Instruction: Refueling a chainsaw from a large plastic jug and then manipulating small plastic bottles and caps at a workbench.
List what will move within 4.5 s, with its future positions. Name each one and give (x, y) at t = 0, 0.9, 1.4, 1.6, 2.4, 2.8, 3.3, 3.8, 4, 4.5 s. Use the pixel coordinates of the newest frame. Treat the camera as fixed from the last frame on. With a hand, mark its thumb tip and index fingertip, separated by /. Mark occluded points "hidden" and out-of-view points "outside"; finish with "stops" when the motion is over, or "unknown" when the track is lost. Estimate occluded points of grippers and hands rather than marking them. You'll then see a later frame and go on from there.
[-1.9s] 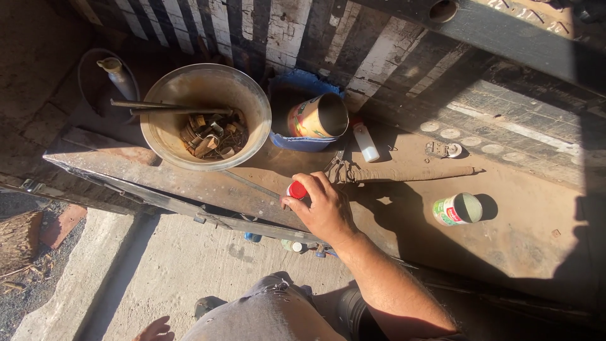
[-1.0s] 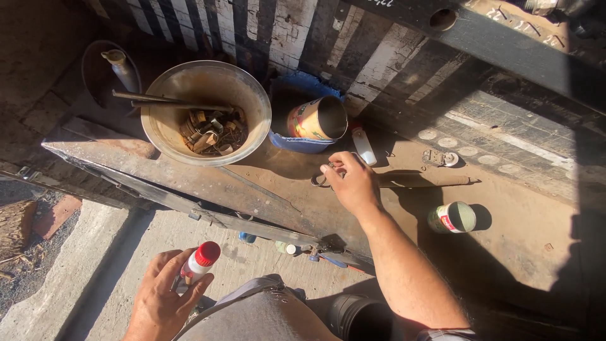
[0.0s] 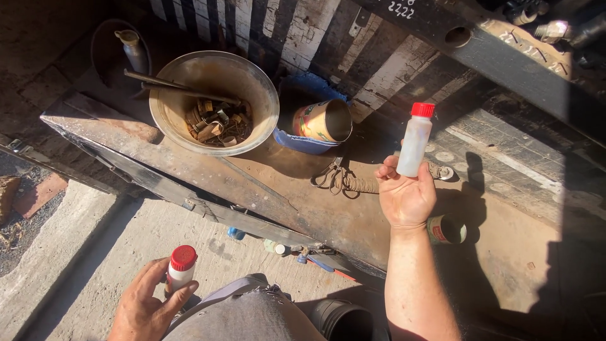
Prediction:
small white bottle with peeling red label: (179, 276) (167, 285) (163, 288) (156, 288) outside outside outside outside outside outside
small red bottle cap: (184, 257) (165, 270) (160, 271) (154, 273) outside outside outside outside outside (10, 291)
small translucent bottle with red cap: (415, 141) (371, 148) (362, 156) (361, 157) (368, 161) stops
left hand: (196, 287)/(184, 264) (181, 294)/(171, 270) (176, 296)/(165, 270) (170, 298)/(163, 277) outside/(7, 306) outside outside outside outside (0, 315)/(12, 282)
right hand: (425, 163)/(404, 144) (360, 167)/(370, 148) (362, 165)/(368, 155) (361, 168)/(365, 159) (175, 336)/(188, 318) outside outside outside outside (162, 228)/(174, 205)

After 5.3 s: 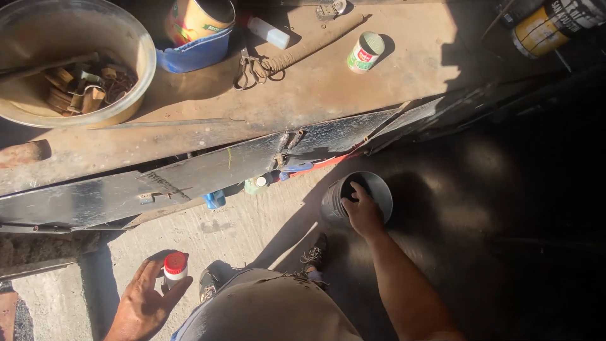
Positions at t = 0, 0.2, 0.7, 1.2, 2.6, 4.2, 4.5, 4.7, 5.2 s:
small white bottle with peeling red label: (174, 276) (257, 264) (327, 255) (334, 251) outside hidden (286, 313) (289, 293) (355, 251)
small red bottle cap: (175, 262) (255, 253) (326, 245) (334, 241) outside hidden (282, 303) (288, 281) (364, 244)
large plastic jug with red label: hidden hidden hidden hidden (378, 178) (349, 137) (383, 161) (427, 178) (545, 214)
red jug cap: hidden hidden hidden hidden hidden hidden (386, 141) (446, 158) (590, 195)
dark metal cabinet door: (402, 126) (402, 126) (413, 132) (452, 145) stops
dark metal cabinet door with latch: (336, 135) (336, 135) (336, 135) (336, 135) (314, 213) (306, 199) (306, 199) (306, 199) (320, 193)
left hand: (190, 280)/(176, 268) (273, 269)/(255, 252) (342, 254)/(321, 237) (348, 254)/(327, 231) outside unknown
right hand: (344, 198)/(351, 183) (397, 141)/(407, 124) (435, 145)/(439, 144) (481, 152)/(486, 142) (339, 287)/(337, 275) (354, 146)/(355, 138) (384, 165)/(395, 159) (431, 185)/(430, 177) (561, 226)/(565, 200)

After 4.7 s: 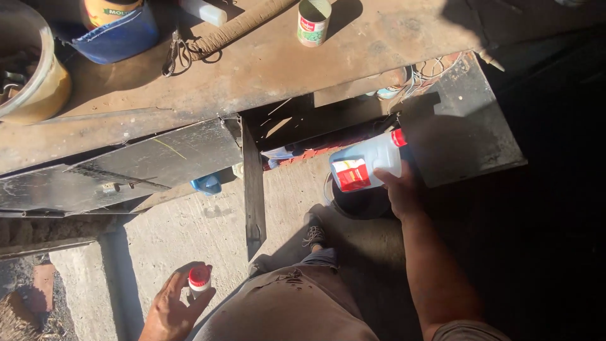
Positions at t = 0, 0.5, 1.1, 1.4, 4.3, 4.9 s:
small white bottle with peeling red label: (197, 289) (275, 247) (356, 145) (350, 116) hidden outside
small red bottle cap: (199, 276) (289, 240) (368, 143) (361, 114) hidden outside
large plastic jug with red label: (366, 163) (499, 211) outside outside outside outside
red jug cap: (399, 137) (581, 185) outside outside outside outside
dark metal cabinet door with latch: (252, 187) (268, 181) (289, 139) (304, 120) hidden hidden
left hand: (213, 292)/(201, 268) (280, 261)/(279, 234) (360, 156)/(354, 145) (349, 126)/(343, 118) unknown
right hand: (377, 171)/(383, 161) (532, 229)/(550, 193) outside outside outside outside

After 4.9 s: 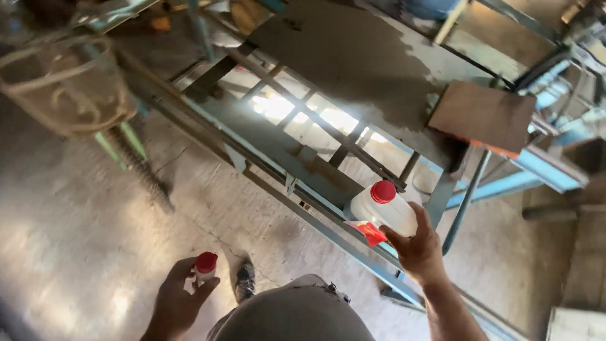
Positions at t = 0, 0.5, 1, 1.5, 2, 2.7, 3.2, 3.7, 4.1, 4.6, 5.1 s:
small white bottle with peeling red label: (204, 275) (238, 192) (250, 179) (235, 149) (230, 150) (192, 120) (198, 135) (206, 123) (238, 128) (269, 143) (265, 139)
small red bottle cap: (205, 261) (234, 172) (258, 157) (245, 132) (224, 110) (190, 74) (197, 88) (248, 147) (366, 244) (411, 238) hidden
large plastic jug with red label: (381, 214) (370, 213) stops
red jug cap: (383, 191) (371, 187) (368, 180) stops
left hand: (215, 282)/(204, 264) (243, 194)/(242, 182) (260, 176)/(261, 160) (225, 144)/(241, 130) (217, 141)/(236, 122) (173, 100)/(184, 112) (182, 125)/(208, 130) (198, 119)/(215, 121) (238, 133)/(250, 114) (275, 148)/(281, 130) (266, 142)/(272, 127)
right hand: (383, 231)/(406, 206) (361, 224)/(389, 189) (359, 202)/(393, 167) (287, 188)/(294, 179) (243, 111)/(241, 138) (179, 85)/(202, 84) (187, 102)/(205, 96) (241, 157)/(251, 146) (360, 236)/(370, 241) (404, 237)/(420, 233) (391, 234)/(414, 239)

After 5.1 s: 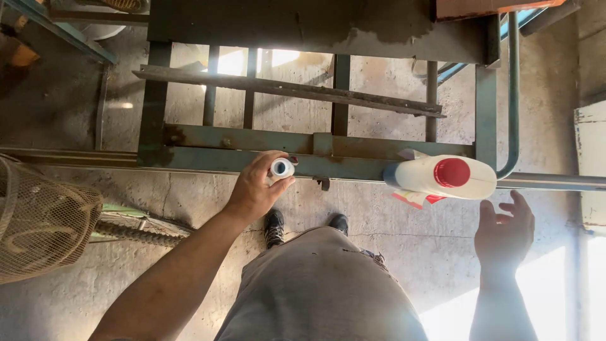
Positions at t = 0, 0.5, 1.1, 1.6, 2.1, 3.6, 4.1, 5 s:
large plastic jug with red label: (440, 178) (440, 178) (440, 178) (431, 175) (431, 176) (390, 171) (407, 173) (439, 177)
red jug cap: (452, 172) (452, 172) (452, 172) (450, 170) (452, 171) (500, 193) (531, 184) (509, 128)
left hand: (292, 181)/(287, 161) (295, 178)/(288, 155) (292, 185)/(272, 145) (319, 232)/(320, 203) (349, 236)/(357, 194) (468, 210)/(474, 172) (472, 207)/(483, 172) (466, 217)/(463, 170)
right hand: (488, 202)/(513, 192) (497, 205)/(528, 186) (443, 187)/(483, 153) (432, 178)/(459, 152) (433, 177)/(459, 155) (476, 212)/(477, 183) (486, 214)/(482, 192) (496, 135)/(495, 115)

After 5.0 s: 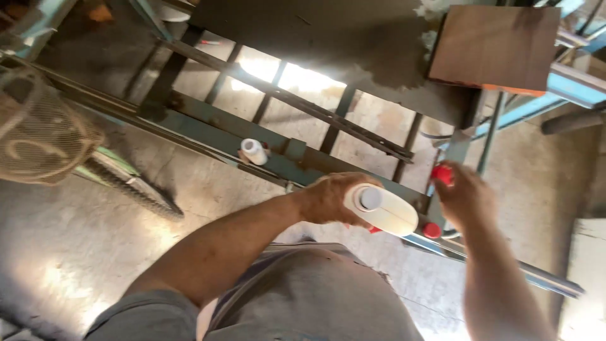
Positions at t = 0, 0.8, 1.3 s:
large plastic jug with red label: (382, 207) (384, 205) (389, 223)
red jug cap: (441, 174) (455, 189) (448, 190)
left hand: (366, 231)/(379, 190) (370, 225)/(380, 186) (378, 250)/(384, 209)
right hand: (435, 181)/(440, 164) (437, 201)/(451, 181) (383, 259)/(402, 211)

